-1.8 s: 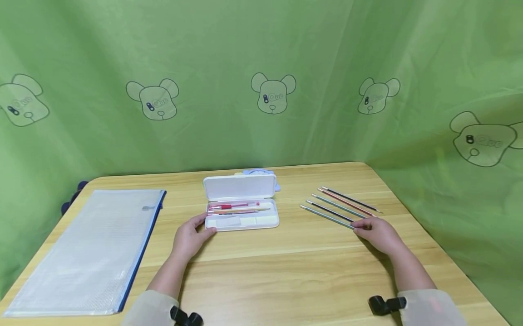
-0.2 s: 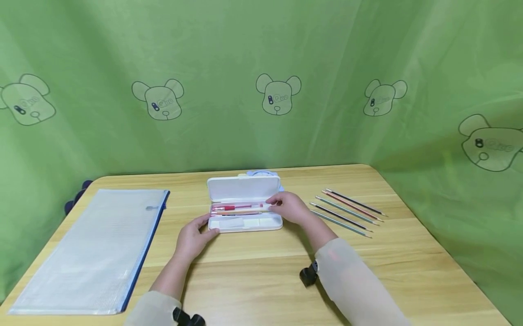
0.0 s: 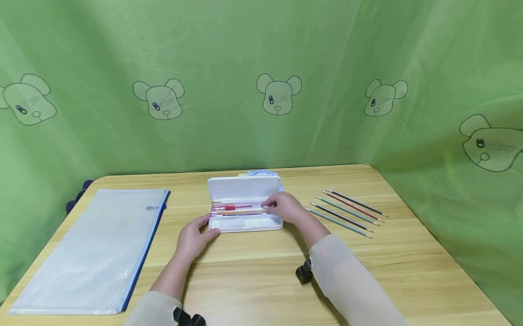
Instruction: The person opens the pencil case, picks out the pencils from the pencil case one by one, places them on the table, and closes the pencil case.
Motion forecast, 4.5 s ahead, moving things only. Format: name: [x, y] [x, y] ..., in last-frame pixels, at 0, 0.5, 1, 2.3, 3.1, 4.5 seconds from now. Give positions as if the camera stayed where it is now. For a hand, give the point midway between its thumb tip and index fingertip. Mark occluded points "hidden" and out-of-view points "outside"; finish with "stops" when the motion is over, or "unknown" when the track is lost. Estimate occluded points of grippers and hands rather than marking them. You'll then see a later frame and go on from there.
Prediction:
light wood-colored pencil: [247, 213] [246, 212] [245, 209] [294, 200] [329, 220] [336, 227]
right hand: [277, 207] [275, 209] [275, 209] [332, 209] [365, 231] [363, 230]

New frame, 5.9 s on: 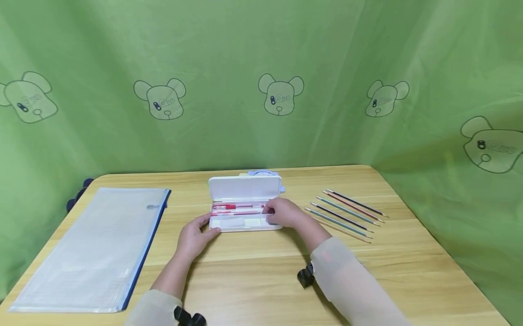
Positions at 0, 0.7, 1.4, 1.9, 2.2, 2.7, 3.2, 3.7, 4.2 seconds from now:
dark blue pencil: hidden [249, 213] [251, 208] [274, 204] [296, 208] [323, 219] [329, 228] stops
right hand: [279, 216] [278, 215] [278, 210] [301, 207] [321, 211] [353, 227] [357, 236] stops

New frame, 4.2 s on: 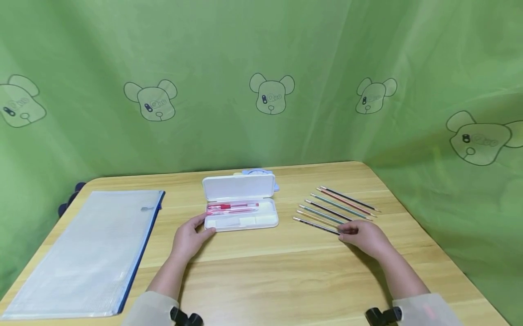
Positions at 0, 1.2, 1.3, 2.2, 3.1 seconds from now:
right hand: [349, 232] [287, 176] [286, 176] [288, 203] [287, 212]

